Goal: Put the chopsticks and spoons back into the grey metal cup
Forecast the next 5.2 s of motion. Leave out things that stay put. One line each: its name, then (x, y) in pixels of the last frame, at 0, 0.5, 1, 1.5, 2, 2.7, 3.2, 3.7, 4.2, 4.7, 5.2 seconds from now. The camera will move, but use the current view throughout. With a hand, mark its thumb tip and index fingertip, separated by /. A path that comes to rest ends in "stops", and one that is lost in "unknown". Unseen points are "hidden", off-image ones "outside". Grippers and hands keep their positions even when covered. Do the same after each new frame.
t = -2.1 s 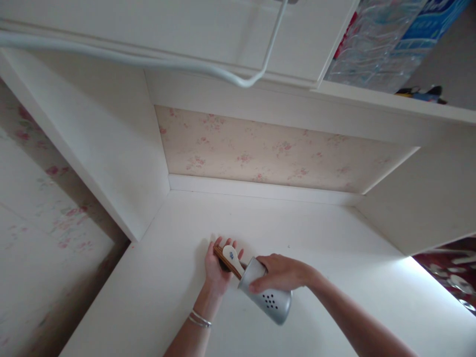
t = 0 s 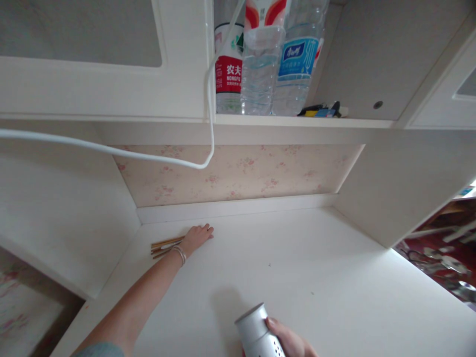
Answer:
grey metal cup: (260, 335) (259, 334) (261, 343) (260, 345) (260, 345) (255, 346) (228, 248) (221, 222) stops
left hand: (211, 236)/(210, 233) (209, 235)/(209, 234) (200, 216)/(195, 217) (184, 218)/(179, 216) (209, 226)/(205, 226) (174, 260)/(173, 257) (187, 251)/(187, 251) (183, 261)/(189, 253) (211, 297)/(212, 301) (218, 303)/(212, 317) (218, 302)/(210, 316)
right hand: (266, 317)/(248, 338) (266, 317)/(247, 335) (266, 318)/(247, 329) (264, 320)/(247, 327) (264, 319)/(246, 326) (267, 338)/(245, 321) (223, 251)/(230, 238) (215, 231)/(225, 216) (219, 298)/(218, 302) (218, 311)/(223, 325) (218, 310)/(223, 326)

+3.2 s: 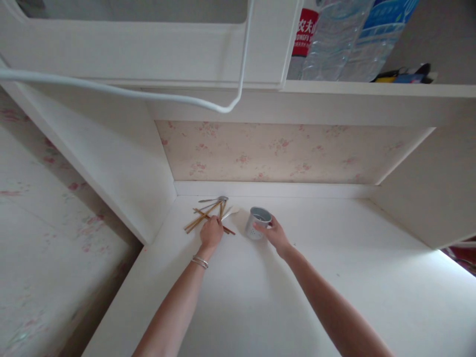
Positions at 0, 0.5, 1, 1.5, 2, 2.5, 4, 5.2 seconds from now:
grey metal cup: (257, 223) (249, 200) stops
white ceramic spoon: (230, 213) (230, 213) (230, 213) (230, 213) (230, 213) (230, 213) (230, 213) (231, 229)
metal spoon: (214, 199) (214, 199) (214, 199) (214, 199) (214, 199) (214, 199) (214, 199) (220, 220)
dark wooden chopstick: hidden hidden (217, 224) (217, 224) (217, 224) (217, 224) (217, 224) (218, 253)
left hand: (219, 221)/(218, 222) (217, 228)/(221, 223) (245, 258)/(244, 263) (250, 264)/(245, 274) (250, 264)/(243, 274) (250, 263)/(244, 273) (240, 228)/(236, 235) (235, 230)/(232, 224)
right hand: (255, 225)/(260, 215) (244, 208)/(253, 196) (250, 261)/(248, 265) (249, 271)/(254, 282) (249, 270)/(253, 283) (249, 271)/(252, 282) (246, 266)/(251, 279) (249, 261)/(251, 272)

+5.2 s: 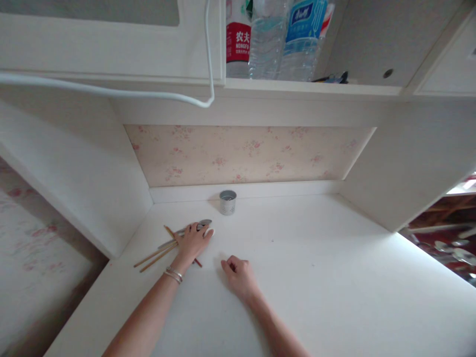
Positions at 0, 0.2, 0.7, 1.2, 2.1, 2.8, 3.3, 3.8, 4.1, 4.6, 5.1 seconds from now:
grey metal cup: (228, 202) (228, 202) (228, 202) (228, 203) (244, 256) stops
white ceramic spoon: (209, 232) (207, 249) (212, 258) (207, 263) stops
metal spoon: (198, 224) (195, 238) (199, 241) stops
wooden chopstick: hidden hidden hidden (172, 295) (172, 295) (172, 295) (172, 295) (187, 274) (183, 275) (215, 232) (241, 231)
wooden chopstick: (158, 258) (149, 281) (154, 276) (163, 271) stops
wooden chopstick: (155, 255) (144, 278) (150, 273) (156, 269) stops
wooden chopstick: (174, 236) (168, 253) (173, 264) (175, 272) stops
dark wooden chopstick: (193, 258) (189, 282) (183, 296) (181, 281) stops
left hand: (211, 231)/(210, 226) (210, 248)/(208, 241) (214, 255)/(213, 243) (227, 282)/(231, 290) (235, 290)/(237, 301) (235, 288)/(237, 298) (226, 286)/(229, 293) (187, 274)/(186, 281) (179, 279)/(180, 290) (217, 229)/(216, 226) (242, 227)/(243, 229)
right hand: (224, 262)/(227, 273) (223, 265)/(227, 277) (227, 231)/(229, 223) (228, 205)/(231, 203) (249, 267)/(246, 261) (268, 253)/(266, 260) (264, 258)/(263, 265) stops

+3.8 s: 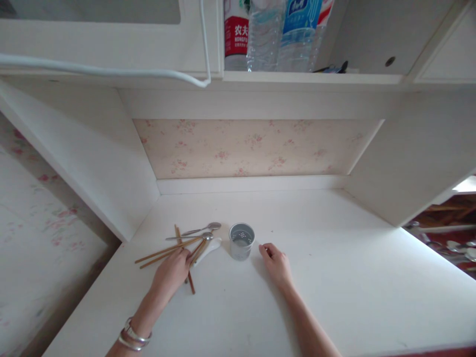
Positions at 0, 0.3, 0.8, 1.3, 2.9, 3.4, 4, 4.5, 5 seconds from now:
wooden chopstick: (190, 257) (187, 257) (213, 215) (240, 219) stops
wooden chopstick: (169, 254) (169, 254) (169, 254) (169, 254) (169, 254) (162, 250) (222, 221) (249, 212) (244, 217)
left hand: (190, 256)/(190, 263) (183, 259)/(184, 269) (215, 211)/(215, 211) (241, 215)/(242, 218) (234, 282)/(241, 268) unknown
right hand: (262, 246)/(260, 252) (262, 247)/(259, 253) (262, 248)/(259, 252) (262, 245)/(259, 251) (188, 248)/(189, 248) (183, 246)/(185, 248) (226, 209)/(231, 196) (248, 205)/(248, 203) (243, 213)/(241, 213)

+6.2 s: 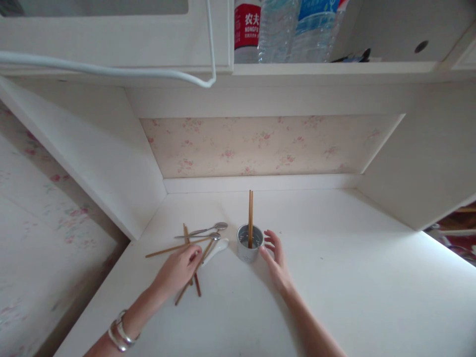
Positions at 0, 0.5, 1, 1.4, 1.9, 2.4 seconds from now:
wooden chopstick: (176, 248) (179, 246) (198, 230) (237, 202) (251, 217) (251, 220)
left hand: (201, 255)/(203, 257) (182, 247)/(187, 248) (193, 242)/(193, 240) (241, 206)/(239, 205) (252, 223)/(252, 223) (253, 242)/(241, 222)
right hand: (263, 247)/(266, 232) (249, 258)/(261, 230) stops

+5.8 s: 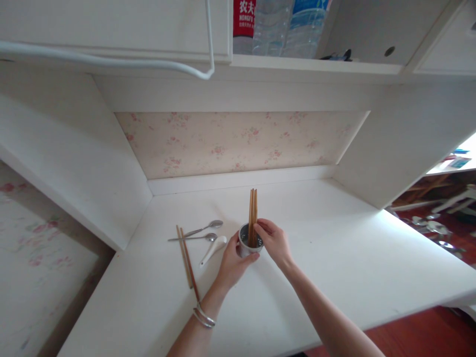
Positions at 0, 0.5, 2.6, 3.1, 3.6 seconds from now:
wooden chopstick: (184, 257) (184, 257) (189, 266) (196, 265) (227, 214)
left hand: (258, 254)/(246, 230) (258, 255)/(247, 230) (191, 255)/(187, 269) (199, 258)/(194, 273) (230, 216)/(230, 226)
right hand: (256, 224)/(255, 220) (257, 223)/(254, 220) (251, 255)/(255, 230) unknown

